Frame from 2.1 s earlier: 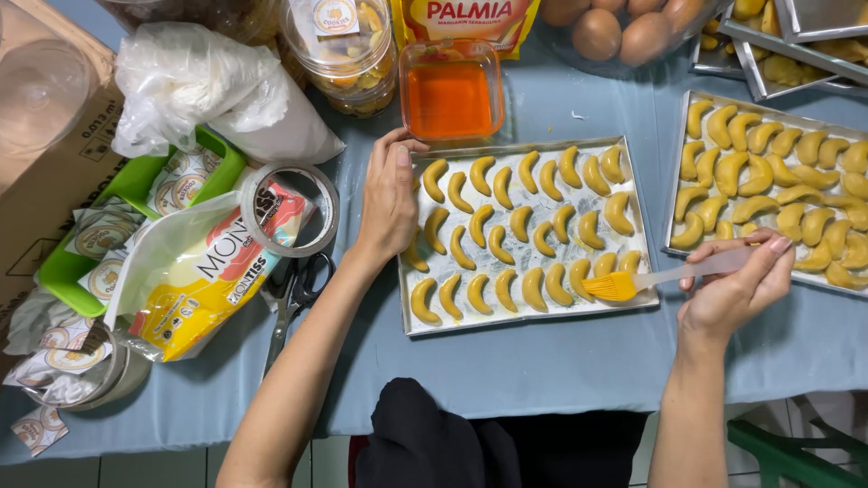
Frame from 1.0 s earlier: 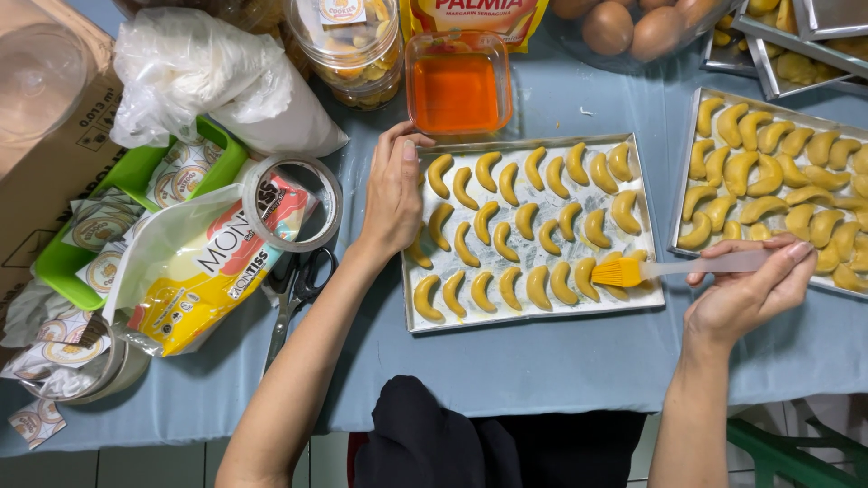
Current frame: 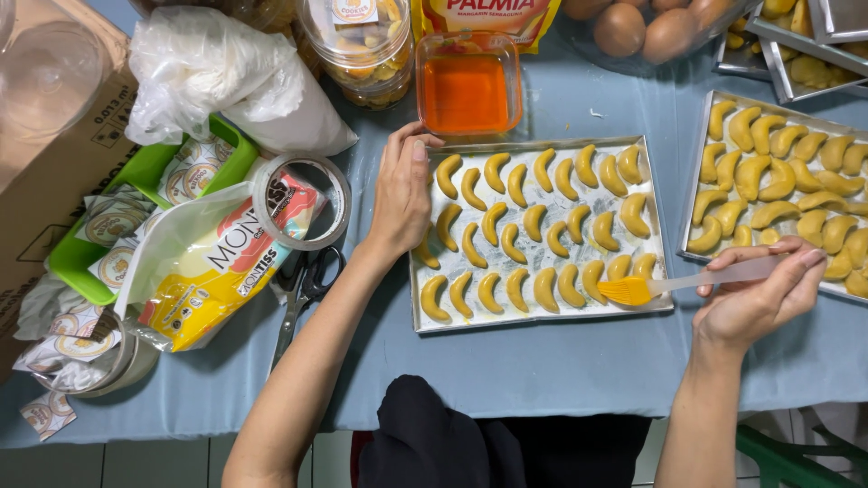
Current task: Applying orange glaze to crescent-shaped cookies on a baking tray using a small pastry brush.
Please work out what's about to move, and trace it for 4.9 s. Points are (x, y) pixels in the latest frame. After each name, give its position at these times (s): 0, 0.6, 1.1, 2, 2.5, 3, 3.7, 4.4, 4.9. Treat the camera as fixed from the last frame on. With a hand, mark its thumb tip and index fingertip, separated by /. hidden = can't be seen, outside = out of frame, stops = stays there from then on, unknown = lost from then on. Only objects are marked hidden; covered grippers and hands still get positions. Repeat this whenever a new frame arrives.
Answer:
pastry brush with orange silicone head and translucent handle: (688, 281) (678, 271) (682, 263) (590, 158) (512, 136) (548, 143) (553, 149) (556, 146) (562, 143)
right hand: (813, 254)/(770, 251) (806, 252)/(763, 244) (809, 257)/(773, 246) (698, 163)/(674, 162) (570, 169)/(545, 158) (626, 187)/(597, 175) (629, 187)/(601, 181) (644, 178)/(609, 175) (645, 167)/(613, 164)

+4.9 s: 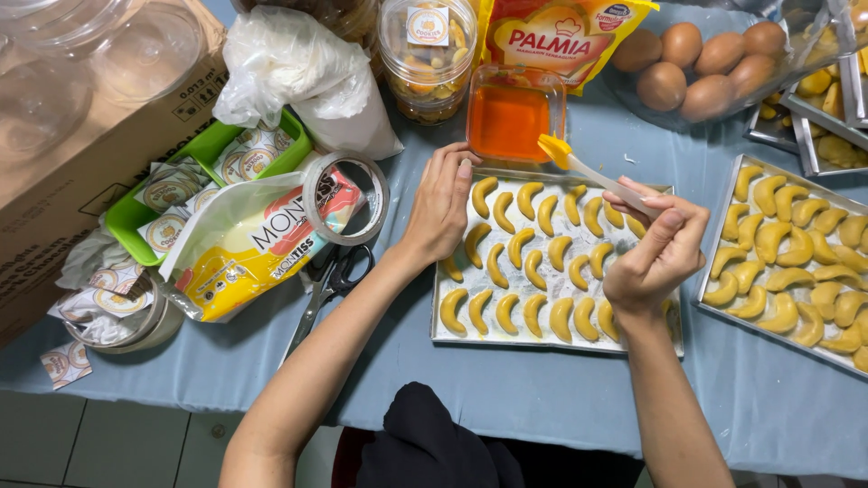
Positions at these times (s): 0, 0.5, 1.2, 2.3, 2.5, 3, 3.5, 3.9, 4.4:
pastry brush with orange silicone head and translucent handle: (601, 180) (660, 195) (627, 225) (633, 228) (638, 231) (625, 253) (640, 233) (643, 237) (649, 240)
right hand: (678, 213)/(646, 207) (771, 183)/(736, 191) (719, 176)/(689, 195) (757, 200)/(712, 214) (755, 216)/(714, 225) (736, 226)/(694, 239) (766, 216)/(724, 224) (777, 215)/(731, 223) (767, 217)/(725, 234)

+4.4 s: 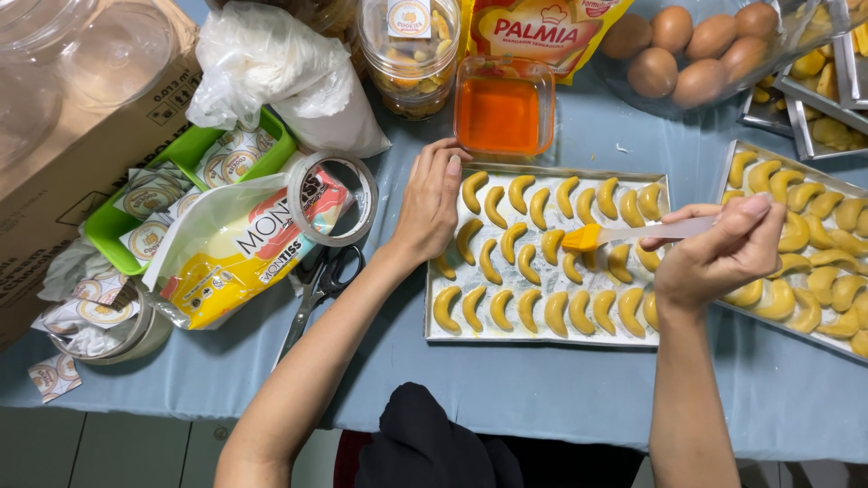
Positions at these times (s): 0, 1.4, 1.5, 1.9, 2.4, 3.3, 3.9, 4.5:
right hand: (762, 205)/(720, 223) (750, 214)/(705, 235) (749, 217)/(704, 237) (754, 212)/(705, 232) (754, 214)/(704, 233) (751, 221)/(698, 229) (758, 225)/(705, 229) (771, 235)/(715, 232)

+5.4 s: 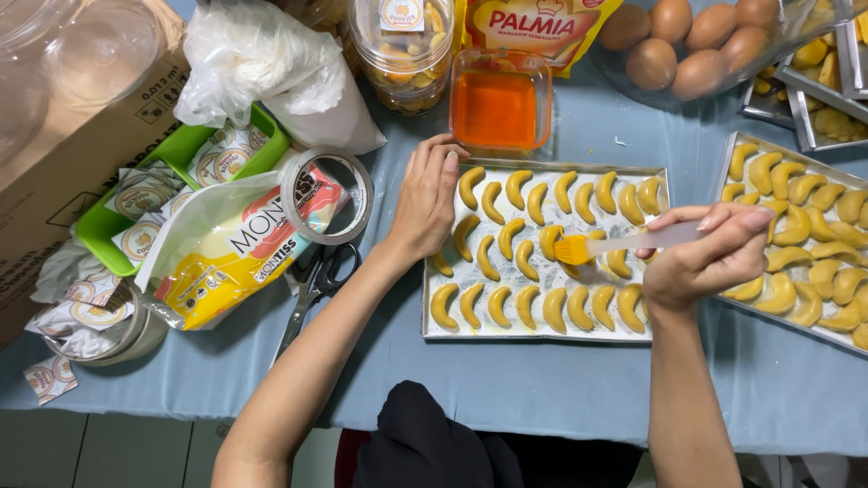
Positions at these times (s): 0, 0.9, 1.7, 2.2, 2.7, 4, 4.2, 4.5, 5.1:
pastry brush with orange silicone head and translucent handle: (631, 241) (653, 189) (587, 156) (620, 165) (605, 230) (602, 240) (592, 235) (593, 229) (598, 238)
right hand: (761, 220)/(703, 230) (792, 206)/(747, 203) (667, 201)/(633, 169) (713, 192)/(675, 176) (695, 168)/(660, 188) (698, 177)/(660, 196) (686, 180)/(650, 198) (702, 197)/(667, 204) (708, 196)/(673, 208)

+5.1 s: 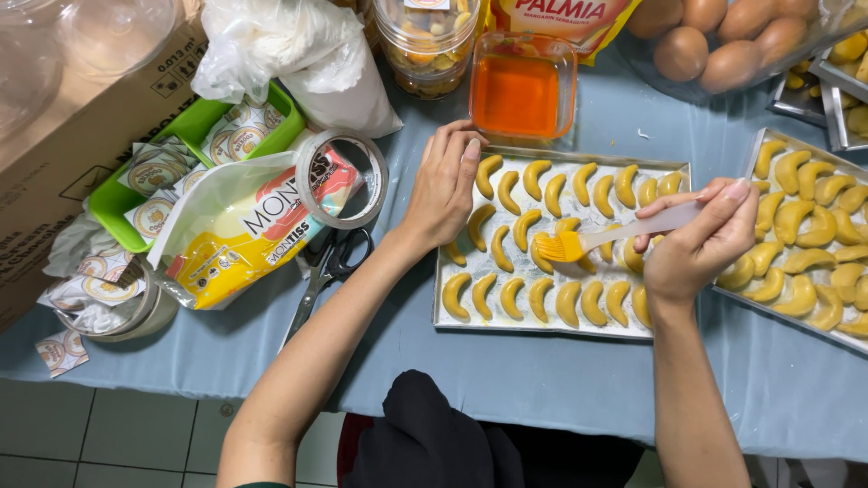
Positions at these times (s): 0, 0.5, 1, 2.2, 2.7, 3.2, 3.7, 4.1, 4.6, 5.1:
pastry brush with orange silicone head and translucent handle: (620, 232) (639, 194) (591, 153) (644, 157) (645, 183) (641, 198) (643, 183) (646, 187) (648, 199) (642, 144)
right hand: (741, 192)/(701, 203) (770, 206)/(731, 199) (661, 196)/(643, 192) (716, 175)/(724, 180) (725, 174)/(725, 172) (726, 174)/(720, 168) (730, 172)/(730, 173) (725, 172)/(723, 174) (731, 167)/(728, 169) (731, 173)/(708, 159)

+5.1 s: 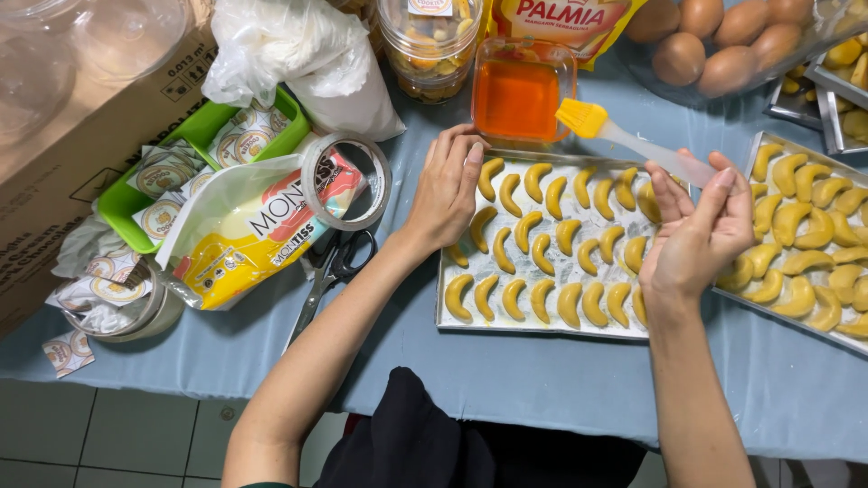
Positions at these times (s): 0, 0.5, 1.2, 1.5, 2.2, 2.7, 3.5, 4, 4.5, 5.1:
pastry brush with orange silicone head and translucent handle: (642, 146) (600, 144) (635, 167) (615, 190) (617, 181) (622, 197) (610, 148) (617, 156) (611, 176) (598, 204)
right hand: (729, 174)/(706, 161) (663, 176)/(649, 156) (736, 180)/(705, 172) (714, 177)/(683, 179) (704, 178)/(677, 178) (723, 175)/(691, 178) (688, 179)/(668, 162) (709, 183)/(682, 171) (714, 175)/(679, 176) (695, 179)/(663, 190)

